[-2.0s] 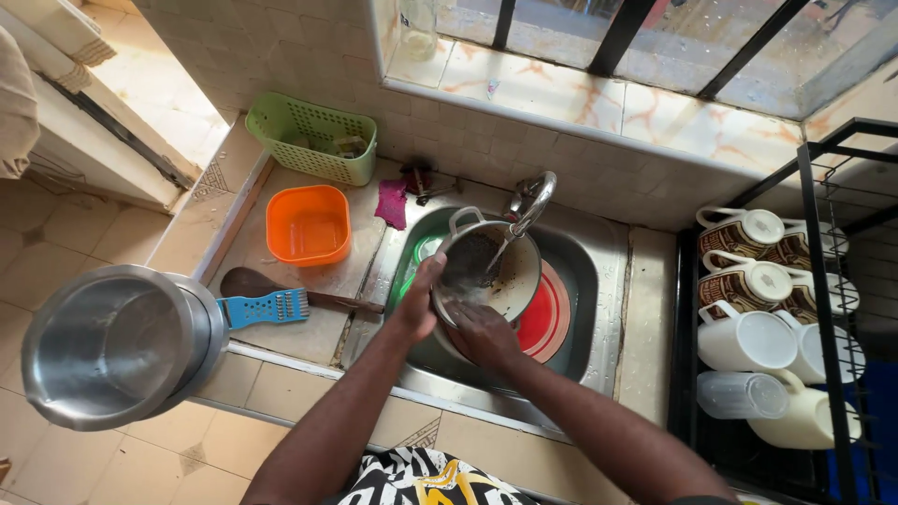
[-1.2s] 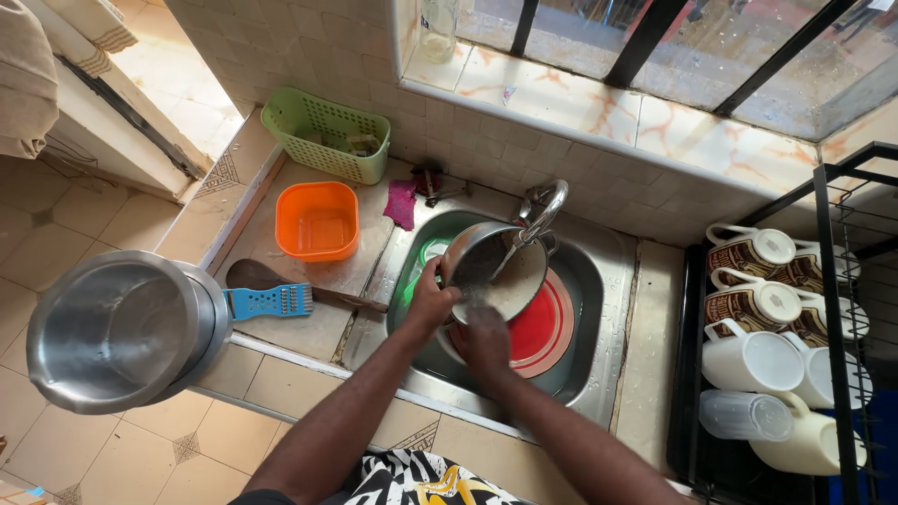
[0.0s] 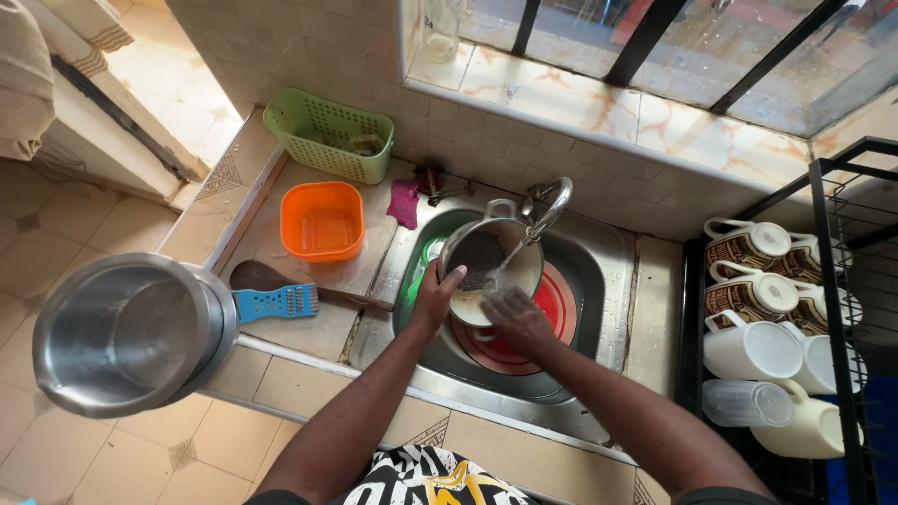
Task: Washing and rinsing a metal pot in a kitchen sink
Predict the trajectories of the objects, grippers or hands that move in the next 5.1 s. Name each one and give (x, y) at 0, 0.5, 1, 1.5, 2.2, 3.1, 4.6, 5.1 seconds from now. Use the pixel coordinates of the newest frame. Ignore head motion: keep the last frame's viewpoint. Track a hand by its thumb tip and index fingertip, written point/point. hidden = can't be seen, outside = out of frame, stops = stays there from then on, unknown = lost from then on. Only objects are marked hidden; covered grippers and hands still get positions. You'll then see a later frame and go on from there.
left hand: (463, 265)/(455, 256) (459, 293)/(450, 257) (458, 295)/(447, 254) (476, 271)/(466, 257) (465, 298)/(461, 285) (461, 309)/(462, 274) (478, 291)/(464, 282) (467, 295)/(461, 270)
right hand: (493, 318)/(481, 303) (486, 313)/(482, 304) (498, 306)/(490, 285) (466, 321)/(461, 300) (528, 304)/(520, 301) (517, 294)/(512, 282) (459, 320)/(460, 318) (516, 316)/(507, 304)

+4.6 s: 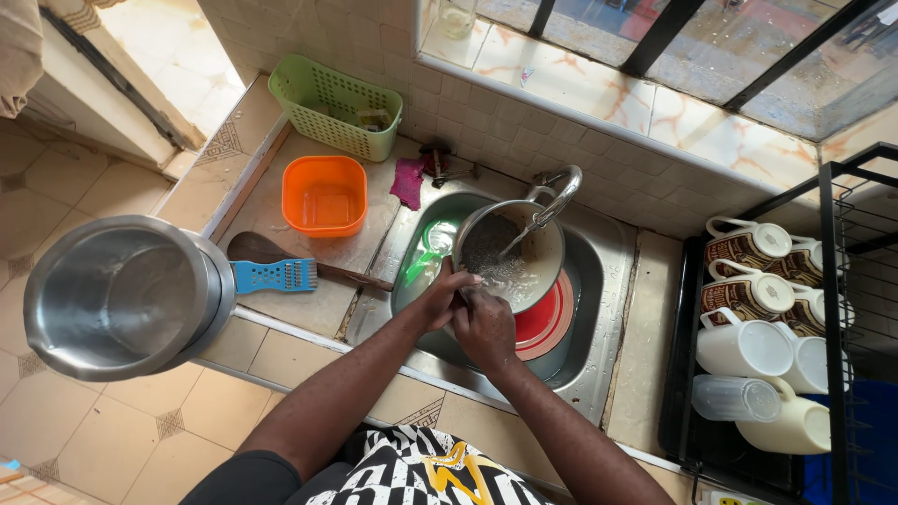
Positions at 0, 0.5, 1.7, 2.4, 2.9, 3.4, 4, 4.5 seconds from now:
two-handled metal pot with cream interior: (509, 257) (503, 265) (514, 282) (507, 276) (507, 259) (526, 269) (545, 268) (510, 262)
left hand: (480, 275)/(466, 266) (468, 278)/(463, 254) (479, 261)/(487, 276) (488, 236)/(475, 242) (482, 217)/(476, 227) (479, 220)/(485, 245) (495, 204)/(503, 235) (459, 220)/(485, 234)
right hand: (460, 304)/(460, 301) (515, 303)/(508, 290) (471, 309)/(461, 297) (527, 294)/(531, 291) (560, 250)/(545, 265) (538, 220)/(530, 225) (495, 241)/(513, 214) (566, 229)/(548, 239)

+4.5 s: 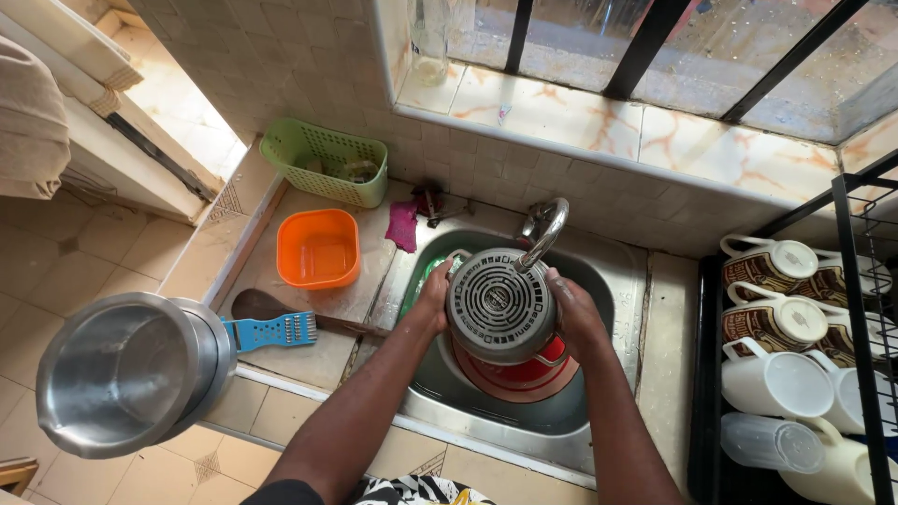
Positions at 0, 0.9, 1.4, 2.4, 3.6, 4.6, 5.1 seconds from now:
two-handled metal pot with cream interior: (501, 304) (512, 312) (491, 310) (511, 321) (483, 331) (445, 322) (443, 281)
left hand: (449, 262)/(477, 274) (511, 276)/(505, 251) (549, 331)/(550, 326) (473, 265)/(469, 269) (421, 311)/(435, 307) (424, 388)/(407, 333) (216, 421)/(201, 415)
right hand: (549, 270)/(536, 279) (559, 305)/(539, 301) (549, 295)/(532, 293) (564, 287)/(542, 293) (523, 273)/(495, 293) (452, 338)/(444, 314) (448, 333)/(457, 342)

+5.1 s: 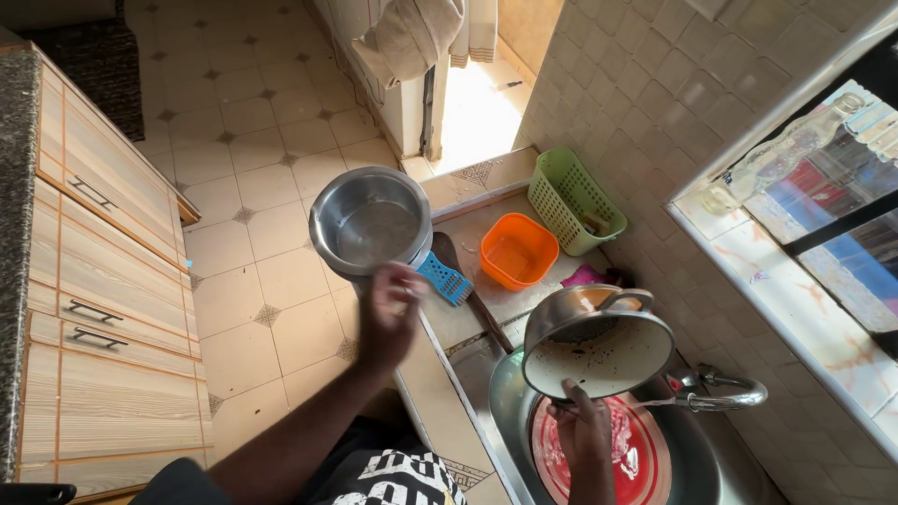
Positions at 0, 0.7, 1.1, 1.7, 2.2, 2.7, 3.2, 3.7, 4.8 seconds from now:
two-handled metal pot with cream interior: (596, 344) (512, 334) (527, 334) (634, 354) (745, 326) (814, 328) (847, 311) (849, 311) (510, 344)
stack of nested steel pots: (370, 223) (363, 231) (410, 269) (469, 341) (554, 297) (595, 318) (599, 330) (601, 328) (511, 336)
left hand: (417, 289)/(414, 277) (336, 271)/(334, 254) (367, 287)/(383, 245) (427, 276)/(430, 255) (505, 261)/(495, 236) (531, 287)/(538, 267) (527, 324)/(544, 296) (529, 326)/(546, 292) (474, 302)/(478, 285)
right hand: (566, 384)/(566, 397) (522, 384)/(521, 387) (524, 380)/(526, 377) (599, 355)/(620, 344) (695, 327)/(723, 312) (782, 327)/(817, 314) (785, 320)/(823, 311) (789, 321)/(831, 315) (524, 402)/(516, 399)

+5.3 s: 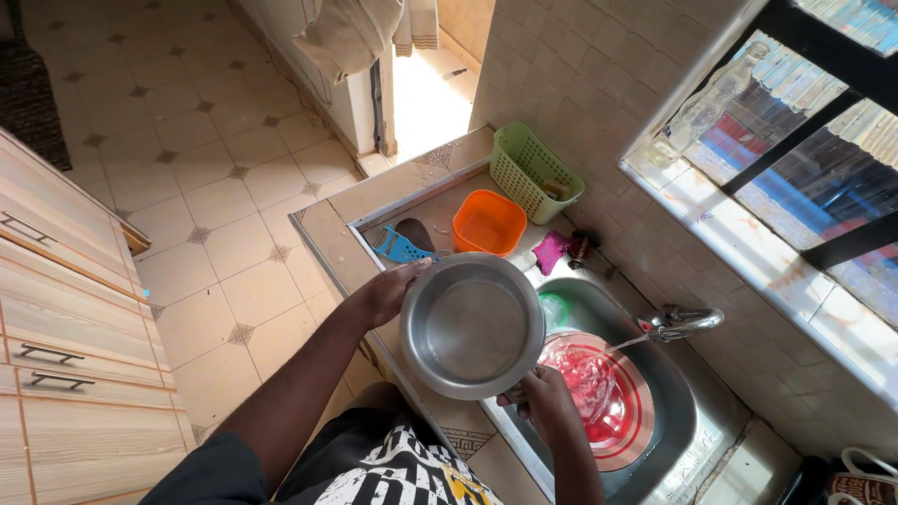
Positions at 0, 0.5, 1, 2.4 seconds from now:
two-handled metal pot with cream interior: (473, 334) (463, 328) (407, 252) (357, 202)
stack of nested steel pots: (471, 325) (461, 320) (397, 220) (354, 162)
left hand: (429, 262)/(446, 269) (415, 256)/(409, 268) (331, 228)/(337, 217) (267, 205)/(281, 213)
right hand: (515, 378)/(505, 388) (517, 363)/(502, 381) (576, 387)/(556, 378) (612, 411)/(596, 402)

